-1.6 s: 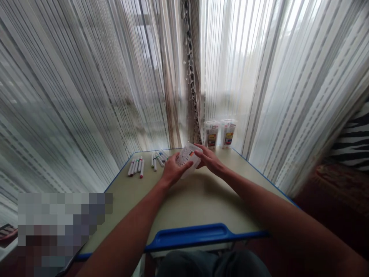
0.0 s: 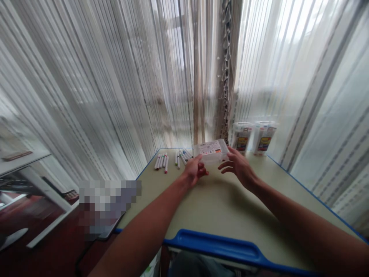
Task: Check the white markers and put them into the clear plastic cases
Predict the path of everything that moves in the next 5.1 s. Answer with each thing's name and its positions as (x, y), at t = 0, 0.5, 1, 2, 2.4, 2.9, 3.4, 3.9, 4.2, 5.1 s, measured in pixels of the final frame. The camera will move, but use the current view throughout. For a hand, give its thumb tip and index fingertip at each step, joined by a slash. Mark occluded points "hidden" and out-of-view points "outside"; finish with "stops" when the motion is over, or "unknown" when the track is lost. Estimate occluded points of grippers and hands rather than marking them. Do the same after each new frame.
clear plastic hinged case with handle: (211, 152) (217, 159) (217, 157) (215, 156) (213, 162) (214, 165) (219, 163) (224, 157) (222, 158) (224, 191)
left hand: (201, 156)/(204, 158) (210, 158)/(210, 161) (212, 160)/(212, 159) (207, 154)/(205, 151) (203, 155)/(205, 158) (202, 156)/(206, 160) (205, 164)/(206, 160) (205, 160)/(207, 153) (202, 150)/(205, 150) (214, 165)/(213, 171)
right hand: (226, 155)/(224, 147) (228, 155)/(225, 155) (229, 152)/(226, 151) (229, 150)/(228, 146) (222, 155)/(220, 158) (220, 155)/(226, 168) (227, 149)/(233, 163) (260, 135)/(251, 144) (249, 139)/(244, 147) (228, 151)/(228, 159)

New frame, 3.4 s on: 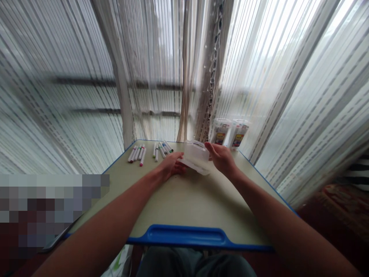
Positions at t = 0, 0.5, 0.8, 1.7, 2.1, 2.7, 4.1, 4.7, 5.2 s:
clear plastic hinged case with handle: (197, 157) (202, 151) (198, 152) (198, 183) (186, 155) (206, 178) (202, 191) stops
white marker with purple band: (131, 155) (131, 155) (131, 155) (131, 155) (131, 155) (131, 155) hidden (142, 138) (199, 139)
left hand: (183, 157)/(184, 154) (184, 154)/(186, 147) (180, 143)/(184, 143) (192, 158)/(190, 164) (180, 150)/(176, 149) (183, 163)/(181, 162) (135, 158)/(132, 153) (142, 147)/(144, 143) (194, 145)/(199, 148)
right hand: (205, 143)/(209, 156) (235, 132)/(226, 140) (225, 135)/(220, 142) (206, 145)/(205, 153) (206, 149)/(205, 152) (216, 165)/(214, 163) (212, 157)/(215, 163) (213, 156)/(215, 162) (205, 144)/(200, 143)

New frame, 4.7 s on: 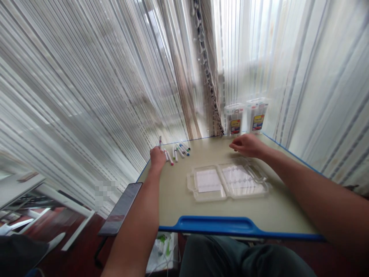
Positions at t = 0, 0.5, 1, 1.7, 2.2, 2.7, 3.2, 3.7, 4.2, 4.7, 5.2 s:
white marker with purple band: (160, 144) (206, 133) (206, 146) (208, 151) (210, 151) (212, 152) (208, 147) (206, 147) (208, 147) (210, 150) (209, 152)
left hand: (163, 152)/(164, 148) (207, 139)/(212, 142) (212, 147)/(217, 156) (217, 154)/(222, 155) (221, 166)/(226, 154) (219, 171)/(226, 153) (217, 156)/(221, 151) (214, 152)/(217, 149) (220, 161)/(219, 151) (218, 158)/(220, 152) (218, 154)/(222, 152)
right hand: (231, 145)/(235, 151) (217, 136)/(213, 136) (211, 141)/(213, 140) (213, 136)/(217, 143) (217, 133)/(219, 141) (218, 133)/(219, 139) (214, 137)/(216, 140) (213, 140)/(214, 146) (212, 141)/(214, 147) (212, 141)/(215, 147) (215, 138)/(215, 148)

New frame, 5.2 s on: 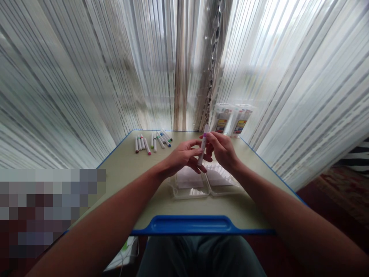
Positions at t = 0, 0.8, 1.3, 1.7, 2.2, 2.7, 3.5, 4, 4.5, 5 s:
white marker with purple band: (203, 145) (204, 144) (204, 147) (190, 132) (193, 133) (195, 131) (196, 132) stops
left hand: (207, 150)/(209, 148) (208, 164)/(210, 147) (209, 147)/(208, 150) (200, 137)/(196, 136) (181, 127)/(184, 130) (181, 131)/(184, 129) (184, 131)/(186, 131) (187, 134)/(188, 132) (188, 137)/(189, 132) (191, 134)/(185, 137)
right hand: (207, 132)/(202, 143) (206, 134)/(201, 142) (204, 136)/(199, 146) (200, 139)/(196, 142) (206, 134)/(202, 138) (210, 130)/(207, 133) (211, 129)/(208, 132) stops

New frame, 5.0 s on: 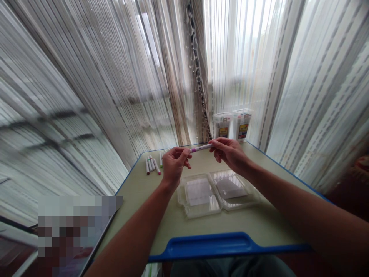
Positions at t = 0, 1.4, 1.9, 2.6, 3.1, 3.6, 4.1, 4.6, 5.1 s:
left hand: (192, 150)/(188, 153) (191, 150)/(196, 148) (194, 153)/(196, 149) (196, 151)/(192, 152) (195, 150)/(193, 151) (187, 147)/(189, 149) (183, 147)/(186, 148) (182, 148)/(184, 147) (181, 147)/(183, 147)
right hand: (211, 141)/(210, 145) (213, 140)/(213, 143) (213, 139)/(213, 143) (210, 142)/(210, 145) (206, 148)/(204, 147) (209, 143)/(207, 144) (209, 142)/(209, 143) (207, 148)/(206, 140) (206, 148)/(205, 142)

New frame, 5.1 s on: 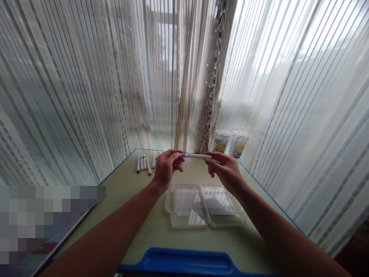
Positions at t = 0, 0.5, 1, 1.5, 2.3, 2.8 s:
right hand: (205, 161)/(205, 154) (206, 160)/(205, 155) (209, 158)/(208, 153) (208, 157)/(206, 153) (213, 152)/(208, 157) (212, 153)/(210, 157)

